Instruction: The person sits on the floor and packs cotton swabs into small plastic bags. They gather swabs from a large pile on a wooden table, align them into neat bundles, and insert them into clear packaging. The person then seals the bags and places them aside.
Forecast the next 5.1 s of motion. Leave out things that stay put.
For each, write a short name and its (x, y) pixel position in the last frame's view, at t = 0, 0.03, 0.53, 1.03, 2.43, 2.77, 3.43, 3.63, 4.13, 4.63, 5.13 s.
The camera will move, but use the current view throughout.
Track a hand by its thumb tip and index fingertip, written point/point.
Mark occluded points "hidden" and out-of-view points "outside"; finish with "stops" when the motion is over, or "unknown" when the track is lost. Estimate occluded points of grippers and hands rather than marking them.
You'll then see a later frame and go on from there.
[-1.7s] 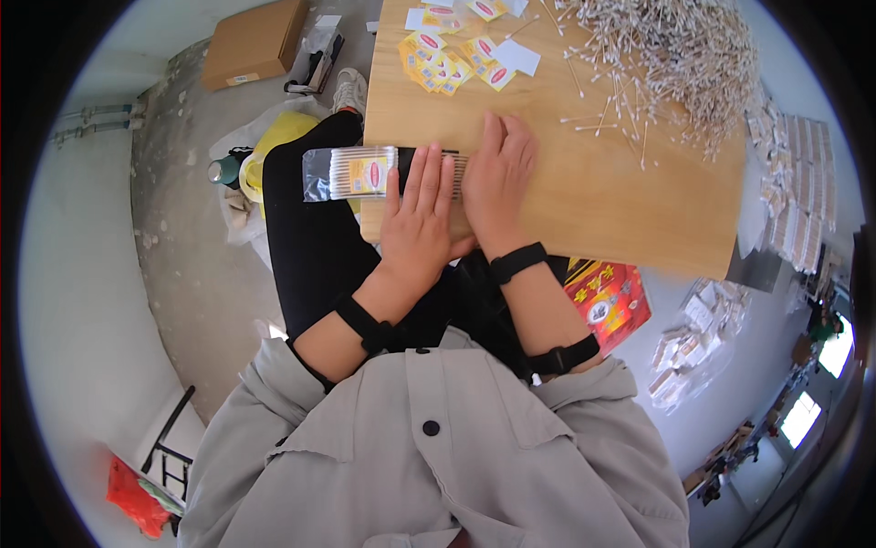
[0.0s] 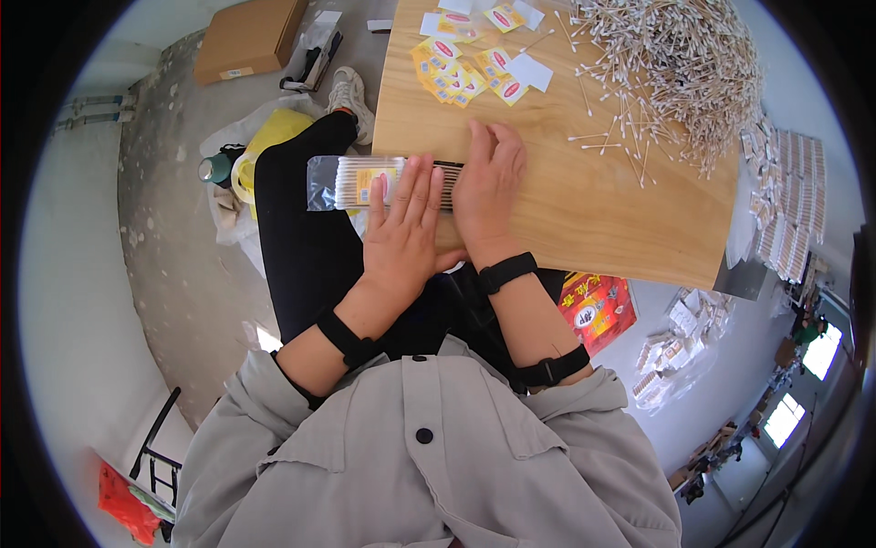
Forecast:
clear swab bag with yellow label: (356, 182) (356, 182) (357, 181) (369, 181) (362, 182) (367, 183) (372, 182) (373, 181) (372, 182) (373, 184) (366, 180)
aligned bundle of cotton swabs: (446, 185) (446, 186) (445, 185) (443, 186) (428, 184) (419, 184) (419, 182) (416, 181) hidden hidden hidden
left hand: (465, 252)/(434, 169) (464, 252)/(433, 169) (458, 254)/(433, 171) (369, 195)/(337, 141) (330, 153)/(349, 165) (330, 152)/(346, 165) (333, 151)/(349, 171) (337, 151)/(353, 166) (338, 154)/(353, 170) (339, 151)/(357, 168) (314, 166)/(319, 185)
right hand: (470, 150)/(477, 122) (470, 149)/(477, 122) (513, 163)/(527, 128) (475, 151)/(483, 123) (461, 150)/(465, 120) (444, 149)/(449, 119) (475, 167)/(474, 141) (449, 169)/(456, 140) (425, 165)/(428, 134) (414, 156)/(417, 124) (420, 149)/(418, 120)

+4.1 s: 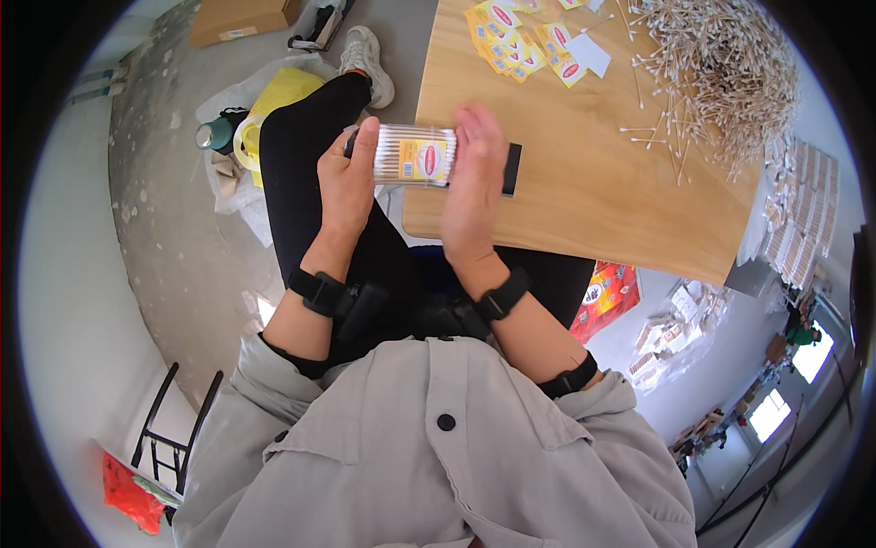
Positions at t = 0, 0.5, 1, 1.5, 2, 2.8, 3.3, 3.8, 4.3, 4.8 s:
clear swab bag with yellow label: (411, 155) (411, 157) (405, 152) (407, 155) (380, 158) (361, 170) (344, 182) (410, 193) (469, 188) (462, 165)
left hand: (369, 119)/(383, 139) (371, 116)/(389, 136) (340, 132)/(345, 154) (402, 144)/(393, 138) (409, 150)/(403, 136) (270, 141)/(266, 127) (343, 169)/(355, 149) (397, 181)/(416, 165) (499, 190)/(497, 166) (489, 161)/(489, 141)
right hand: (481, 143)/(480, 106) (470, 132)/(470, 94) (477, 125)/(470, 90) (487, 126)/(480, 93) (420, 135)/(418, 90) (230, 165)/(222, 119) (396, 217)/(392, 185) (479, 218)/(485, 205) (533, 211)/(540, 200) (529, 180)/(533, 160)

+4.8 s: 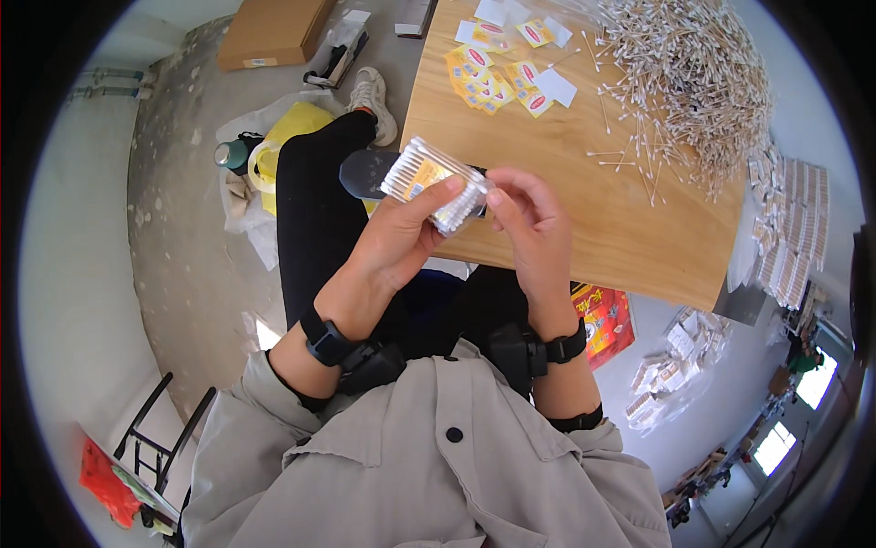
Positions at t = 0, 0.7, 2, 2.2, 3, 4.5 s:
clear swab bag with yellow label: (434, 184) (424, 177) (484, 187) (487, 190) (483, 184) (507, 160)
left hand: (454, 179)/(459, 164) (440, 165)/(447, 152) (478, 204)/(481, 167) (472, 197)/(477, 176) (459, 184)/(459, 175) (442, 134)/(450, 126)
right hand: (489, 193)/(494, 177) (466, 193)/(466, 199) (512, 201)/(511, 188) (511, 199)/(515, 181) (504, 189)/(505, 180) (516, 158)/(503, 155)

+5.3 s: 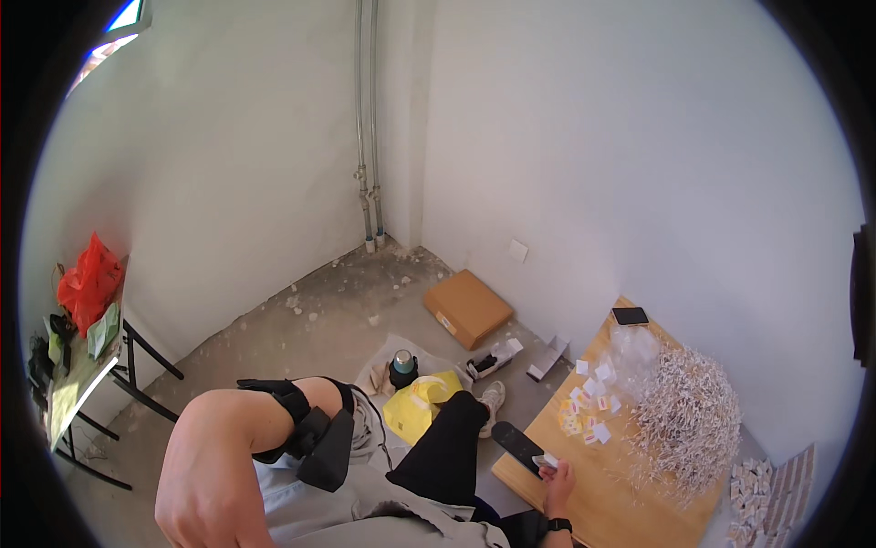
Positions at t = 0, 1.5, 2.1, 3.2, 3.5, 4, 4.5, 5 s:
left hand: outside (545, 471)/(552, 462) (543, 472)/(549, 465) stops
right hand: (563, 460)/(554, 459) (554, 474)/(553, 468) (552, 475)/(554, 468) (561, 467)/(553, 466) (559, 476)/(564, 468) stops

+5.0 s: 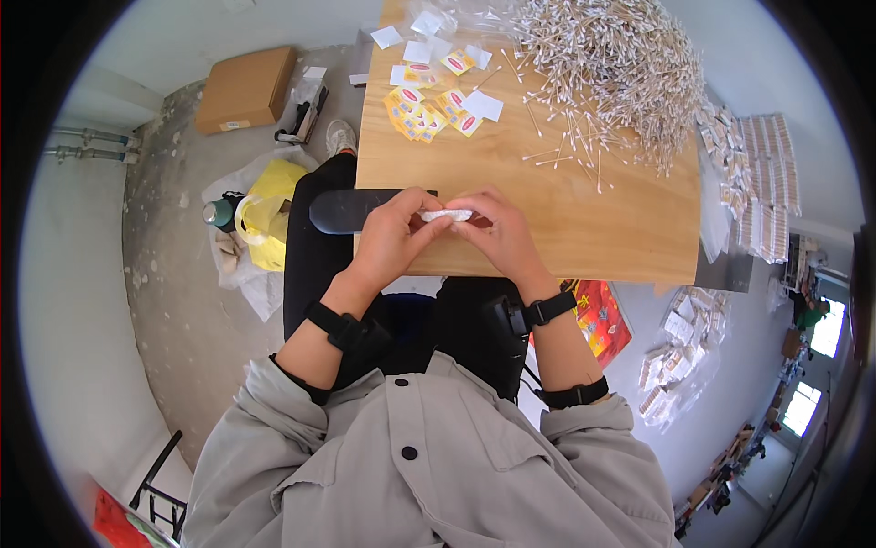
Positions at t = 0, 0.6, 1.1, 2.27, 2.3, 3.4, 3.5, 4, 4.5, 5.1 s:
clear swab bag with yellow label: (446, 215) (431, 210) (432, 214) (486, 253) (487, 253) (448, 274) (482, 284) hidden hidden hidden
left hand: (441, 220)/(436, 213) (439, 198)/(426, 205) (415, 198)/(422, 206) (499, 265)/(498, 233) (499, 265)/(497, 233) (427, 239)/(419, 188) (383, 224)/(379, 193) (349, 219)/(353, 210) (350, 217)/(353, 210) (348, 206)/(354, 200)
right hand: (453, 224)/(450, 206) (454, 194)/(444, 201) (452, 195)/(439, 208) (480, 234)/(450, 228) (479, 233)/(449, 227) (461, 279)/(456, 274) (500, 277)/(496, 277) (651, 195)/(643, 194) (509, 170)/(511, 163) (456, 81)/(464, 57)

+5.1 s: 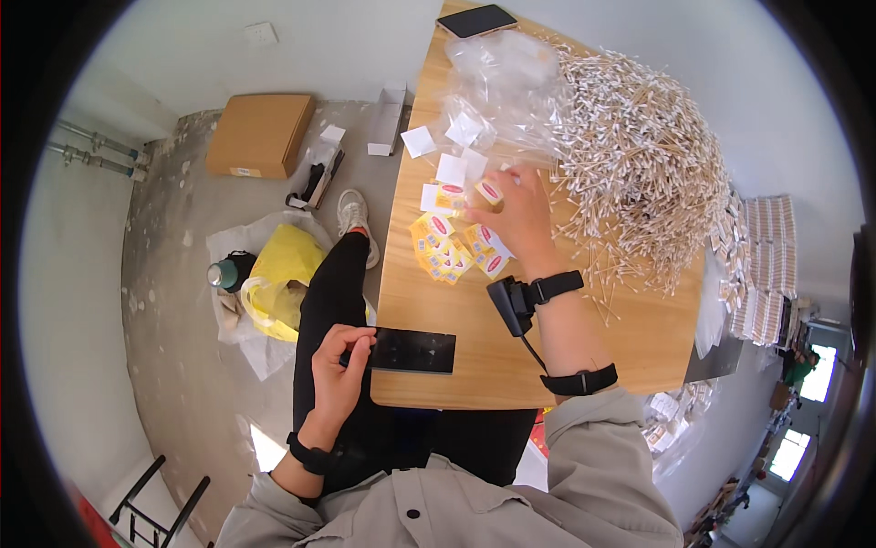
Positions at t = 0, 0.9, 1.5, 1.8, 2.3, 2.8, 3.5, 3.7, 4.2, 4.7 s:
empty clear plastic bag: hidden hidden (487, 197) (483, 191) (466, 261) (426, 325) (414, 350) (412, 364) (403, 390) (390, 389)
yellow label card with white back: (489, 192) (508, 179) stops
left hand: (365, 340)/(371, 333) (438, 334)/(446, 321) (415, 336)/(421, 321) (429, 340)/(435, 328) (429, 325)/(426, 298) (412, 350)/(402, 337) (416, 374)/(412, 372) (410, 382)/(400, 380) (405, 417)/(415, 365) (393, 411)/(397, 368)
right hand: (483, 201)/(495, 175) (517, 248)/(522, 239) (521, 197)/(523, 187) (504, 187)/(523, 175) (484, 287)/(484, 276) (457, 358)/(454, 354) (425, 381)/(431, 377) (428, 370)/(432, 362) (408, 378)/(401, 372) (394, 393)/(393, 375)

